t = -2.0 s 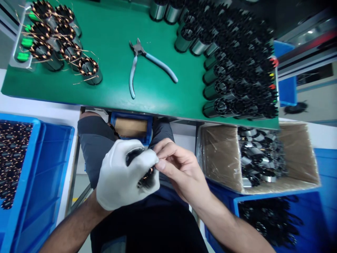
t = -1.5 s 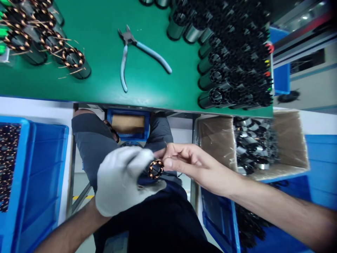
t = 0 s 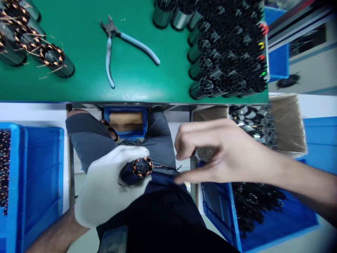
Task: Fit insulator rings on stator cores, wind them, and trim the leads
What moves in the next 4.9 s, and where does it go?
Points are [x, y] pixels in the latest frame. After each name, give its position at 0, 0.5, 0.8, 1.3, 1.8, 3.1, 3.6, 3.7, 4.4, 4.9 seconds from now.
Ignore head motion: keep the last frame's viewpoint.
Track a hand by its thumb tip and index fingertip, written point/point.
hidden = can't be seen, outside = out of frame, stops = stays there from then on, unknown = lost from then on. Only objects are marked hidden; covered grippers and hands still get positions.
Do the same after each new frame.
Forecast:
copper-wound stator: [138, 171] [140, 171] [139, 173] [79, 173] [64, 123] [72, 42] stops
copper-wound stator: [57, 60] [57, 60] [57, 60] [46, 64] [110, 129] [153, 149] [150, 151] [156, 156] [155, 152] [135, 171]
left hand: [141, 167]/[147, 155] [143, 173]/[148, 154] [143, 168]/[148, 169] [89, 171]/[87, 173] [64, 126]/[67, 124] unknown
right hand: [171, 178]/[190, 170] [165, 167]/[195, 181] [157, 187]/[169, 177] [72, 90]/[58, 80] [108, 143]/[122, 150] [151, 163]/[147, 135] [150, 159]/[148, 135] [161, 161]/[153, 136] [154, 163]/[153, 129] [151, 153]/[156, 155]

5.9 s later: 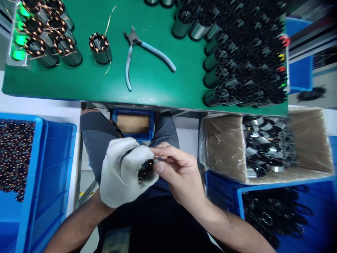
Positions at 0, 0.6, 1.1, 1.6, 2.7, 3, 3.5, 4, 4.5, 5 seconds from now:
copper-wound stator: [146, 169] [158, 166] [154, 173] [145, 171] [136, 154] [108, 80] [113, 67] stops
copper-wound stator: [67, 50] [67, 50] [67, 50] [67, 50] [67, 50] [67, 50] [49, 45] [173, 152] [195, 148] [178, 159]
left hand: [152, 160]/[150, 156] [158, 172]/[150, 150] [151, 174]/[168, 171] [153, 170]/[157, 161] [137, 154]/[138, 148] [114, 85]/[107, 82] [77, 65]/[64, 58] unknown
right hand: [150, 165]/[150, 155] [164, 162]/[172, 171] [178, 182]/[171, 174] [184, 188]/[198, 175] [182, 157]/[190, 166] [151, 174]/[150, 179] [150, 175]/[149, 178] [168, 154]/[153, 134] [203, 146]/[182, 116] [177, 164]/[175, 122]

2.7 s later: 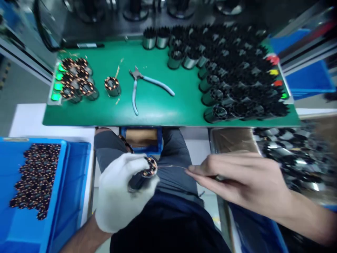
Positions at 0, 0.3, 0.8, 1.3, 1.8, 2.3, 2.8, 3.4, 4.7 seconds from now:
copper-wound stator: [145, 171] [120, 108] [124, 99] stops
copper-wound stator: [89, 89] [89, 89] [80, 90] [178, 170] [199, 166] [184, 176] [177, 172] [174, 178] [162, 182]
left hand: [147, 170]/[148, 166] [124, 112]/[119, 110] [98, 101]/[89, 98] unknown
right hand: [190, 173]/[198, 183] [162, 191]/[161, 196] [161, 192]/[160, 195] [174, 172]/[160, 152] [203, 165]/[185, 135] [184, 181]/[179, 141] [174, 181]/[174, 143] [170, 182]/[170, 142] [161, 176]/[164, 168]

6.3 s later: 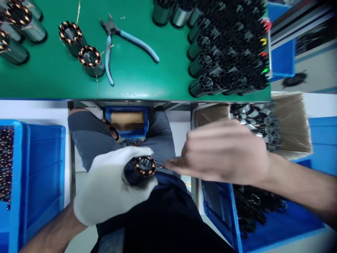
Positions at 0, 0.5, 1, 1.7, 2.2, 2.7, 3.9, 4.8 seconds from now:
copper-wound stator: [141, 169] [145, 169] [146, 169] [69, 61] stops
copper-wound stator: [9, 48] [9, 48] [9, 48] [9, 48] [19, 88] [145, 149] [161, 155] [132, 154]
left hand: [146, 169]/[150, 155] [148, 171]/[151, 154] [149, 167]/[157, 165] [57, 69]/outside [49, 91]/outside [108, 167]/[135, 173] [137, 149]/[128, 139] [145, 151]/[134, 137]
right hand: [169, 188]/[195, 176] [168, 170]/[197, 182] [161, 170]/[181, 177] [152, 167]/[147, 172] [136, 158]/[131, 143] [140, 155]/[131, 135] [160, 159]/[149, 119] [146, 159]/[152, 150]

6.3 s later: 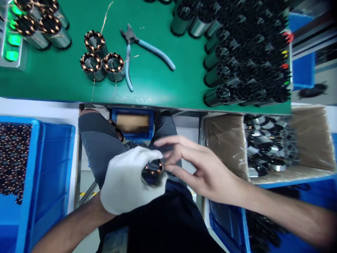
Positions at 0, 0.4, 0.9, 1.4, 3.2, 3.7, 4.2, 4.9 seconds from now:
copper-wound stator: [153, 169] [161, 168] [159, 177] [153, 172] [115, 65] stops
copper-wound stator: [55, 31] [55, 31] [55, 31] [55, 31] [167, 163] [195, 149] [174, 172] [165, 161]
left hand: [158, 169]/[162, 166] [162, 172]/[176, 171] [165, 175]/[174, 180] [153, 172]/[162, 177] unknown
right hand: [165, 170]/[170, 176] [179, 182]/[177, 180] [183, 190]/[183, 186] [174, 194]/[178, 179] [166, 169]/[151, 142] [201, 151]/[186, 131] [175, 176]/[166, 137] [166, 168]/[163, 129]

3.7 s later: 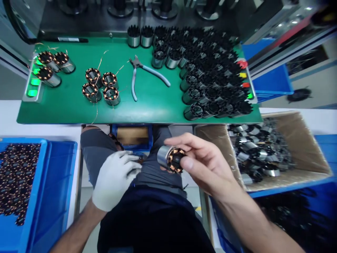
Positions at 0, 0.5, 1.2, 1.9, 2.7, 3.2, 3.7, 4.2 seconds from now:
copper-wound stator: [171, 158] [157, 178] [151, 169] [130, 172] [136, 185] [147, 183] [152, 179] [152, 181]
left hand: [135, 166]/[140, 168] [138, 162]/[136, 166] [143, 183]/[133, 159] [148, 170]/[134, 156] [141, 171]/[142, 166] [153, 182]/[153, 170] [154, 179]/[163, 176] [155, 177]/[159, 178]
right hand: [174, 160]/[164, 144] [160, 182]/[150, 150] [155, 176]/[150, 143] [145, 177]/[149, 169] [140, 171]/[142, 174] [157, 175]/[161, 181] [162, 191]/[168, 191] [166, 186]/[172, 187]

